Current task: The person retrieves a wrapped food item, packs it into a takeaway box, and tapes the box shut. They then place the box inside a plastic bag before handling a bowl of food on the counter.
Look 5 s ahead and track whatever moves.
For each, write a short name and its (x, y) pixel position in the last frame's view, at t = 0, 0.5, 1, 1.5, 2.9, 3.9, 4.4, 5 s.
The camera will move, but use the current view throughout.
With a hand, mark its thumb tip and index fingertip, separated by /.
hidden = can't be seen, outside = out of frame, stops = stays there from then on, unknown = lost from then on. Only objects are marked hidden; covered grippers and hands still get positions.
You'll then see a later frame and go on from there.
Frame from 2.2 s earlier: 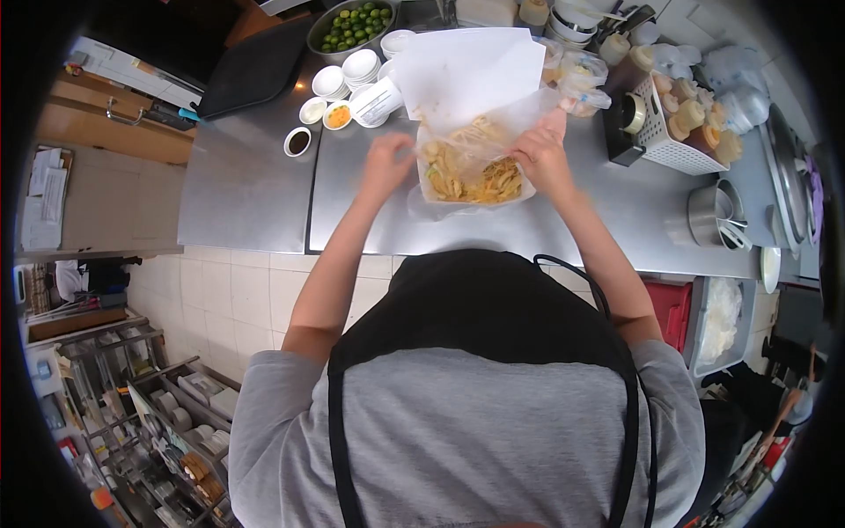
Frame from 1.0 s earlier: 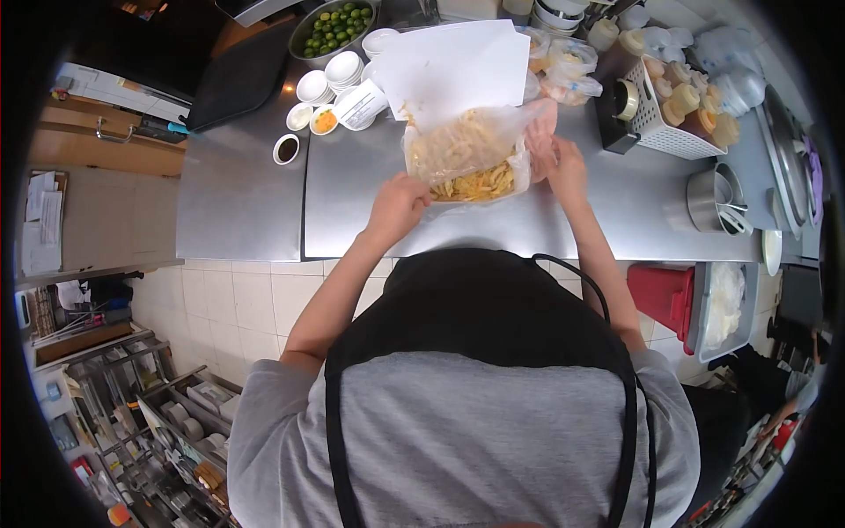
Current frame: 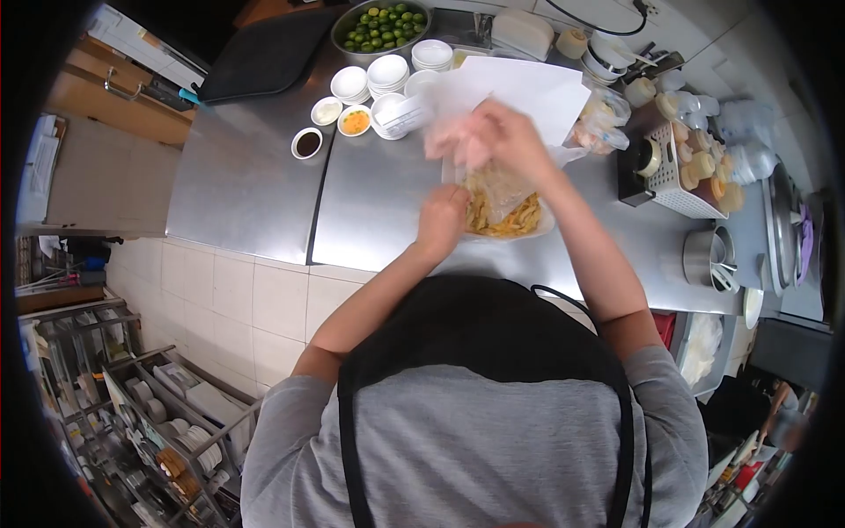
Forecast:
clear plastic liner sheet: (499, 187) (517, 167) (498, 167) stops
pink cloth: (458, 137) (438, 162) (444, 157) (444, 145) (264, 344) (268, 332) (538, 124) (400, 193)
left hand: (463, 199)/(464, 199) (439, 164)/(435, 159) (435, 109)/(447, 116) (436, 112)/(453, 114) (258, 351)/(255, 349) (263, 311)/(262, 306) (427, 75)/(413, 53) (471, 66)/(482, 82)
right hand: (474, 122)/(473, 119) (451, 167)/(457, 166) (465, 145)/(465, 142) (458, 136)/(462, 122) (303, 306)/(287, 297) (329, 241)/(325, 239) (561, 112)/(557, 91) (405, 175)/(402, 159)

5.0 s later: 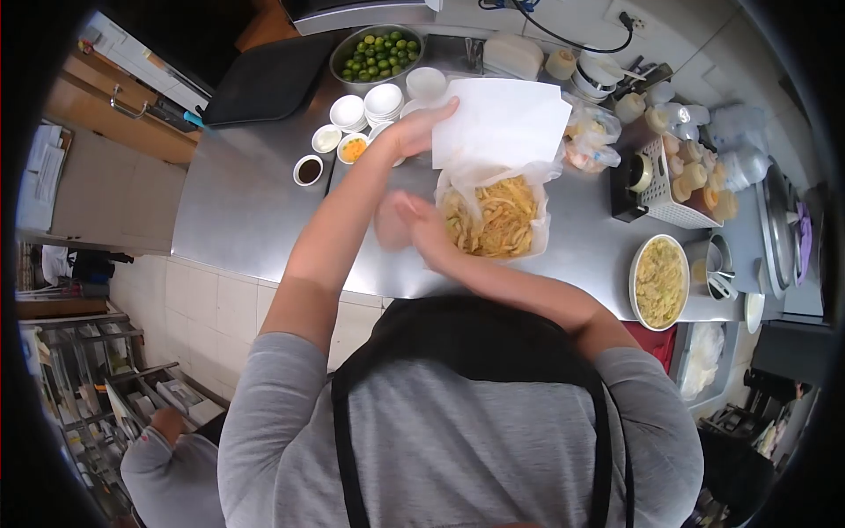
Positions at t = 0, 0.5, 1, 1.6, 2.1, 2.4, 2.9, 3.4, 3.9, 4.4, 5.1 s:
pink cloth: (395, 219) (455, 169) (475, 192) (438, 193) (442, 192) (343, 245) (349, 266) (345, 231) (260, 282) (305, 255) (412, 184)
left hand: (460, 95)/(472, 109) (468, 115)/(473, 124) (444, 182)/(425, 167) (463, 232)/(463, 229) (459, 233)/(464, 225) (451, 252)/(451, 244) (313, 325)/(317, 320) (263, 352)/(262, 347) (274, 335)/(245, 315) (236, 316)/(223, 307) (270, 273)/(265, 261)
right hand: (400, 202)/(398, 186) (444, 156)/(441, 162) (484, 184)/(483, 180) (436, 183)/(441, 186) (434, 183)/(431, 186) (337, 226)/(328, 219) (357, 267)/(355, 263) (334, 232)/(322, 233) (268, 287)/(260, 291) (303, 256)/(306, 259) (401, 188)/(401, 191)

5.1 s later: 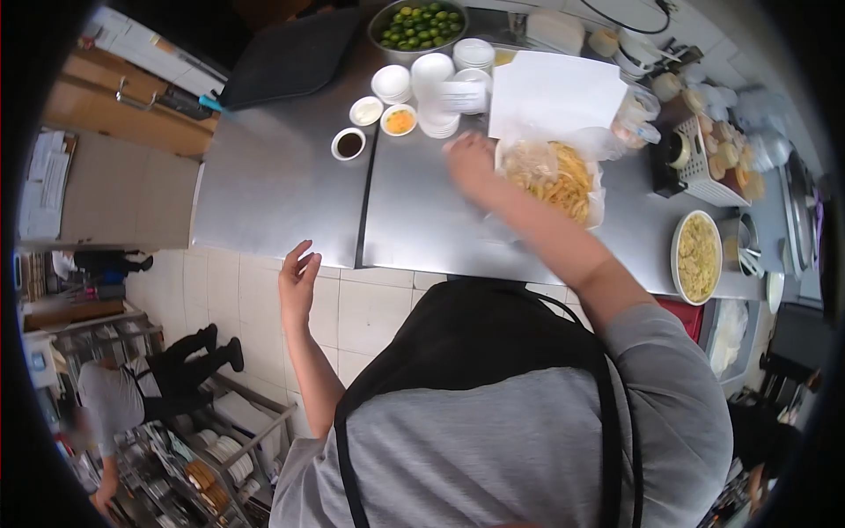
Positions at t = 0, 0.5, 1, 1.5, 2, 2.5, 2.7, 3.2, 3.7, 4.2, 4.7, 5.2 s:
clear plastic liner sheet: (541, 161) (541, 161) (546, 140) (543, 190) (545, 172) stops
pink cloth: (466, 156) (544, 245) (656, 226) (656, 226) (632, 236) (632, 223) stops
left hand: (318, 254)/(310, 241) (452, 190)/(429, 149) (519, 125)/(521, 99) (477, 200)/(490, 197) (645, 211)/(651, 194) (560, 45)/(552, 29) (554, 52)/(540, 53) (553, 87)/(542, 78) (471, 89)/(466, 90) (494, 102)/(504, 102) (503, 104)/(510, 101) (489, 117)/(499, 113)
right hand: (455, 160)/(454, 163) (556, 234)/(539, 218) (602, 137)/(608, 119) (623, 211)/(618, 207) (660, 221)/(658, 214) (653, 131)/(657, 99) (613, 78)/(611, 56) (600, 99)/(597, 79) (581, 83)/(576, 60) (517, 75)/(493, 77) (516, 89)/(508, 81) (497, 103)/(495, 106)

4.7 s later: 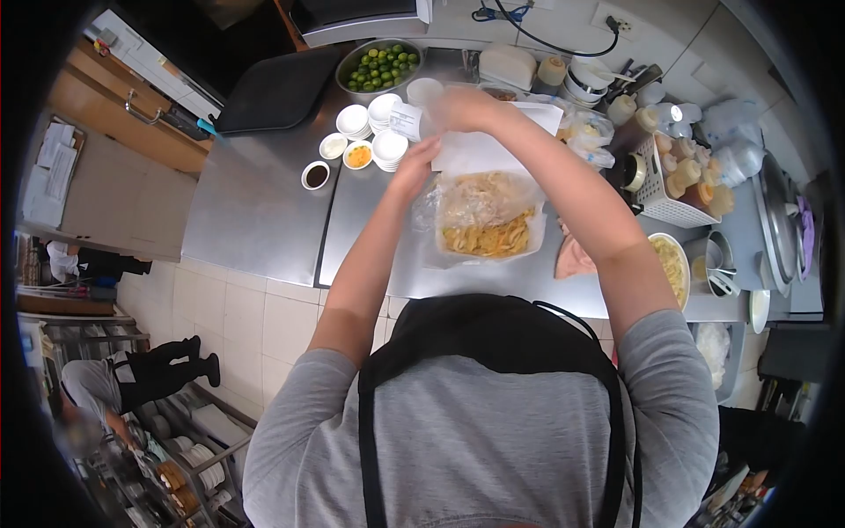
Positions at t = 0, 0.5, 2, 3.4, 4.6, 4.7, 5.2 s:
clear plastic liner sheet: (483, 201) (483, 201) (483, 201) (483, 201) (499, 218) (501, 219) (505, 226)
left hand: (437, 138)/(447, 135) (427, 151)/(440, 146) (442, 144)/(446, 131) (535, 117)/(543, 97) (486, 225)/(501, 201) stops
right hand: (443, 124)/(438, 116) (431, 138)/(431, 140) (479, 93)/(474, 75) (528, 148)/(533, 143) (540, 244)/(537, 234) (539, 251)/(536, 245) (537, 254)/(526, 256)

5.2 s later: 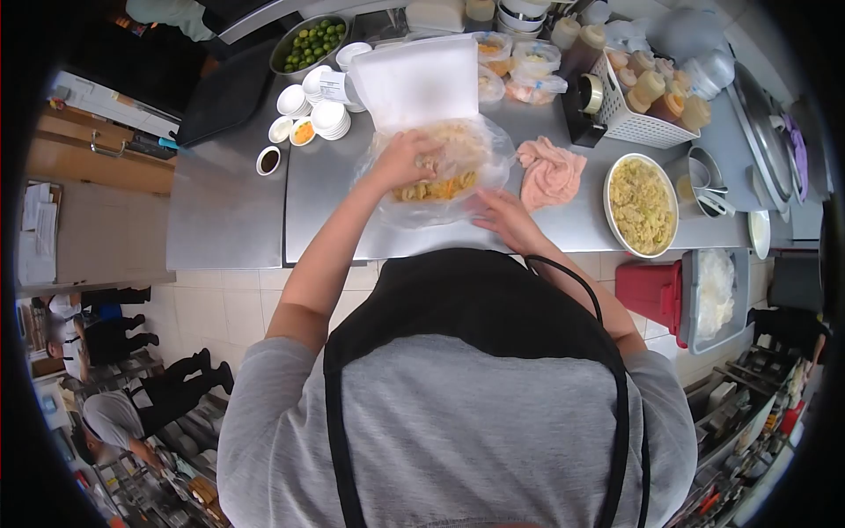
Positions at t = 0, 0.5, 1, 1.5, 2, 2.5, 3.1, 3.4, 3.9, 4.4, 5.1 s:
clear plastic liner sheet: (452, 166) (452, 168) (452, 164) (440, 159) (442, 157) (429, 163) (429, 164) (436, 156) (436, 161) (444, 153) (457, 167)
left hand: (429, 173)/(439, 142) (430, 175)/(439, 143) (426, 177)/(437, 151) (404, 147)/(399, 128) (379, 160)/(373, 156) (381, 154)/(369, 163) (375, 164)/(369, 164) (383, 172)/(382, 168) (388, 178)/(384, 167) (376, 178)/(365, 162) (479, 143)/(504, 121)
right hand: (486, 188)/(476, 192) (466, 210)/(455, 217) (456, 185)/(443, 205) (445, 100)/(421, 109) (394, 156)/(385, 148) (410, 141)/(403, 137) (397, 145)/(394, 139) (385, 152)/(377, 144) (391, 155)/(392, 154) (390, 181)/(394, 175) (532, 131)/(530, 118)

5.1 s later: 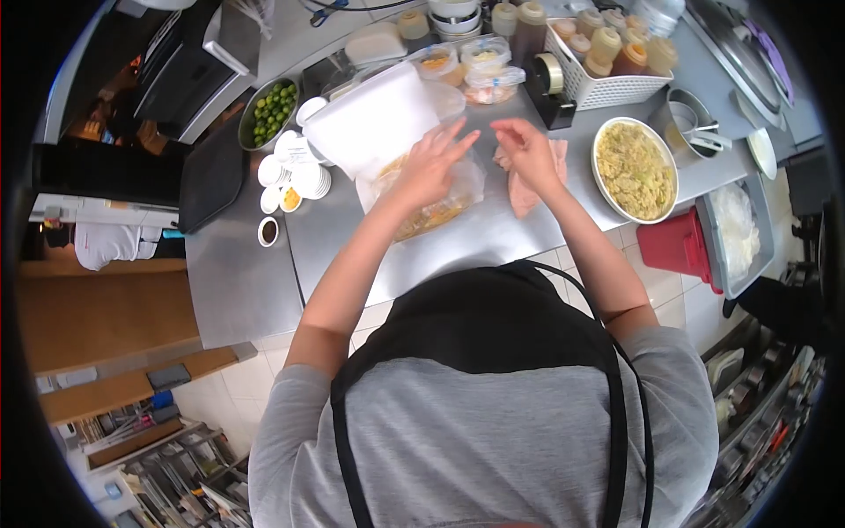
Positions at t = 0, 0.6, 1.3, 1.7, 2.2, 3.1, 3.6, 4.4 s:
left hand: (448, 167)/(464, 138) (416, 178)/(428, 172) (430, 165)/(444, 155) (428, 167)/(433, 157) (452, 161)/(451, 150) (445, 158)/(451, 147) (453, 165)/(454, 161) (390, 166)/(379, 157)
right hand: (496, 138)/(490, 126) (473, 173)/(476, 170) (469, 182)/(472, 169) (463, 180)/(468, 179) (451, 191)/(450, 187) (442, 190)/(461, 177) (460, 172)/(461, 165) (469, 178)/(469, 177)

